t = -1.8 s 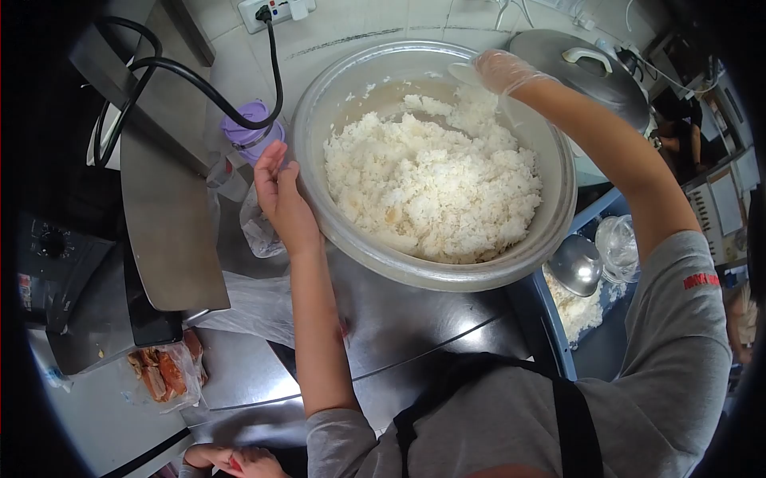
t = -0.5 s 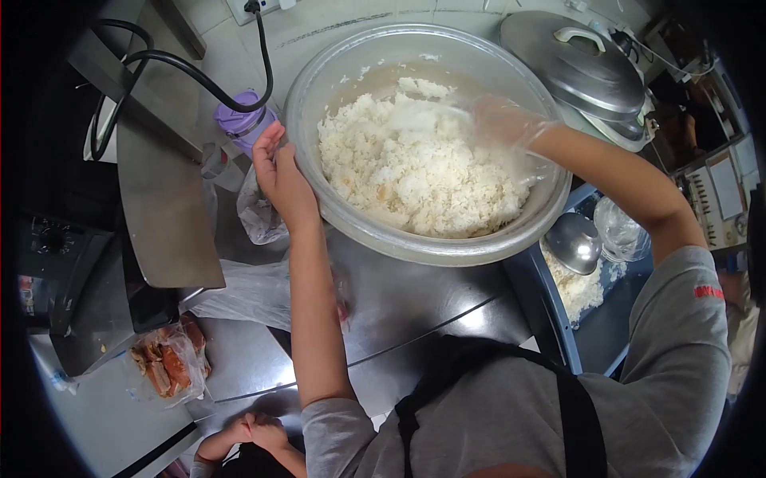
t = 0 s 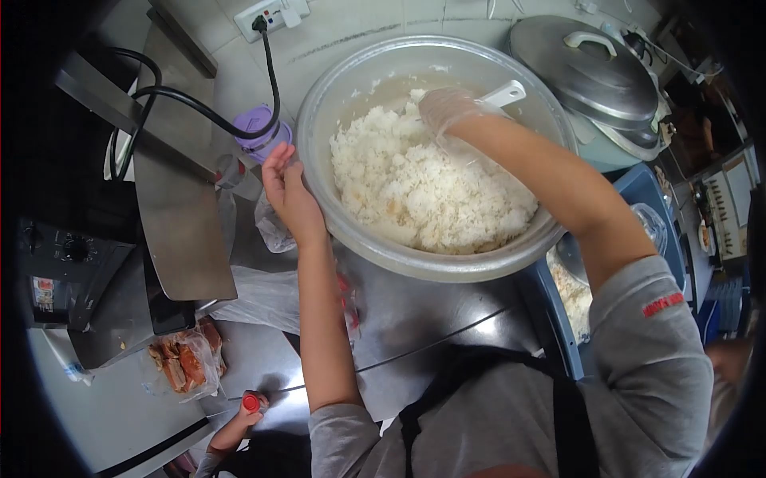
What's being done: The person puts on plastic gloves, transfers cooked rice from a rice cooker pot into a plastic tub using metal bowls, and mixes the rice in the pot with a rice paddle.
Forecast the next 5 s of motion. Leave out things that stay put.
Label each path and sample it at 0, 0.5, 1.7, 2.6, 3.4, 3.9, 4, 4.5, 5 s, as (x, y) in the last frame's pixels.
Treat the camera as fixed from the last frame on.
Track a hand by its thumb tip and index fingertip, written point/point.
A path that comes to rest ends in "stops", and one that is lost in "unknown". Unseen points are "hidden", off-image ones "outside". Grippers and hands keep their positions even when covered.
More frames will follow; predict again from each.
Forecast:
white plastic rice paddle: (479, 104) (467, 115) (453, 80) (674, 204) hidden hidden hidden hidden hidden
steel bowl: (570, 257) (570, 257) (570, 257) (570, 257) (570, 257) (582, 240) (589, 233) (647, 241) (627, 256)
right hand: (440, 120)/(442, 110) (439, 124)/(443, 113) (439, 94)/(444, 92) (689, 209)/(683, 194) (653, 221)/(656, 201) (608, 263)/(602, 234) (617, 258)/(615, 227) (661, 282)/(680, 246) (656, 284)/(664, 254)

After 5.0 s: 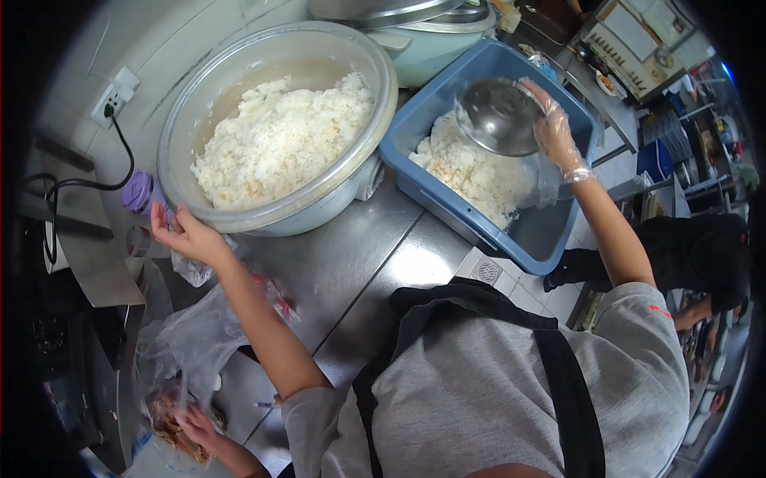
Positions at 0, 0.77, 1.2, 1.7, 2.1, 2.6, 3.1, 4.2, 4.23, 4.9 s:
steel bowl: (500, 116) (487, 115) (509, 80) (260, 80) (261, 80) (280, 87) (276, 93) (260, 129) (265, 125) (292, 52)
left hand: (177, 205)/(156, 205) (181, 207)/(165, 199) (165, 208)/(152, 202) (172, 202)/(154, 197) (169, 209)/(153, 200) (171, 203)/(156, 190) (168, 203)/(158, 191) stops
right hand: (538, 119)/(526, 87) (518, 123)/(530, 110) (539, 60)/(537, 56) (267, 66)/(260, 60) (288, 69)/(263, 56) (310, 83)/(293, 59) (309, 88)/(287, 67) (288, 134)/(287, 129) (289, 132)/(288, 130) (334, 54)/(316, 60)

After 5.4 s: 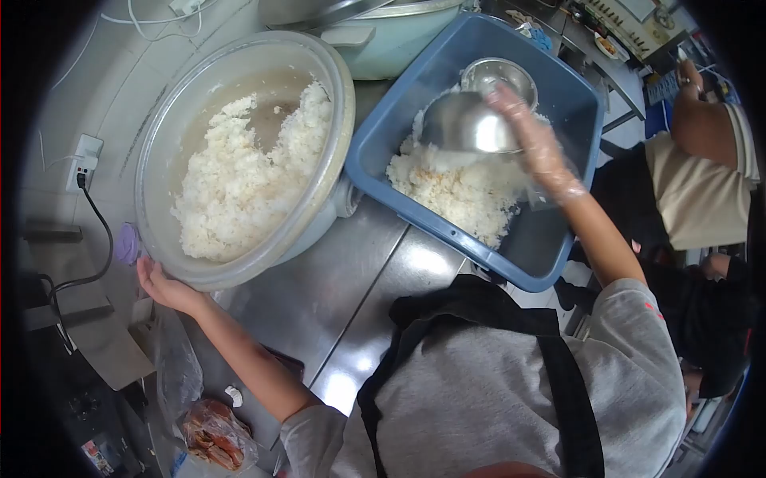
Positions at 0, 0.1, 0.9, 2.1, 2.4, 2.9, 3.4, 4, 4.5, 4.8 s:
steel bowl: (472, 123) (473, 116) (209, 84) (209, 187) (221, 137) (408, 26) (540, 78) (522, 90) (499, 100) (523, 101)
left hand: (156, 266)/(143, 257) (156, 266)/(143, 256) (158, 262)/(141, 255) (150, 225)/(143, 217) (79, 161)/(106, 134) (162, 196)/(166, 172) (198, 162)/(203, 122) (229, 151)/(233, 124) (187, 210)/(176, 173) (163, 233)/(151, 211)
right hand: (512, 134)/(499, 85) (513, 132)/(499, 87) (248, 58)/(206, 42) (232, 159)/(234, 163) (259, 116)/(258, 119) (466, 49)/(459, 55) (578, 115)/(590, 74) (544, 115)/(538, 119) (518, 129)/(516, 134) (540, 111)/(543, 116)

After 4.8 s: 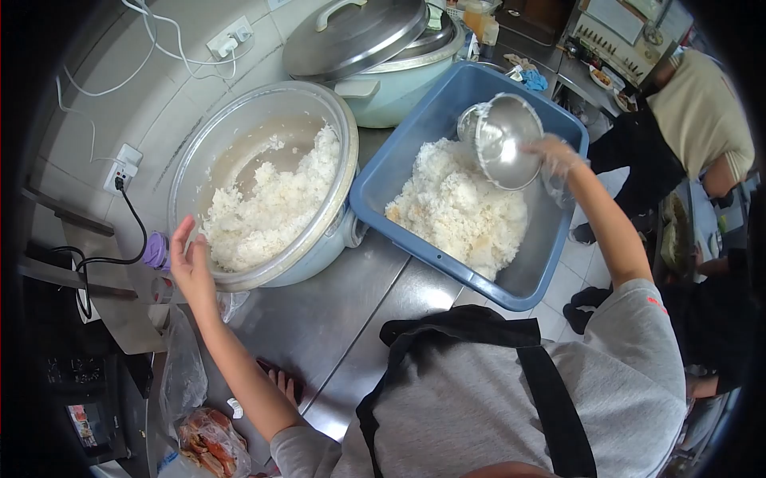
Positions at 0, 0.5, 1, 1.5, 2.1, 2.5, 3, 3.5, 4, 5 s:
steel bowl: (509, 141) (523, 111) (312, 64) (270, 153) (292, 162) (280, 177) (241, 170) (340, 84) (484, 131) (213, 167)
left hand: (198, 236)/(189, 217) (181, 253)/(180, 242) (190, 259)/(170, 251) (194, 268)/(172, 246) (183, 272)/(168, 263) (175, 275)/(165, 267) (174, 274)/(164, 274) (181, 271)/(170, 267) (182, 269)/(171, 263) (182, 254)/(165, 252)
right hand: (523, 148)/(528, 153) (539, 91)/(545, 82) (344, 28)/(325, 15) (262, 135)/(235, 142) (313, 154)/(300, 142) (310, 174)/(316, 177) (263, 157)/(260, 172) (375, 78)/(357, 86) (517, 149)/(503, 115) (243, 151)/(220, 128)

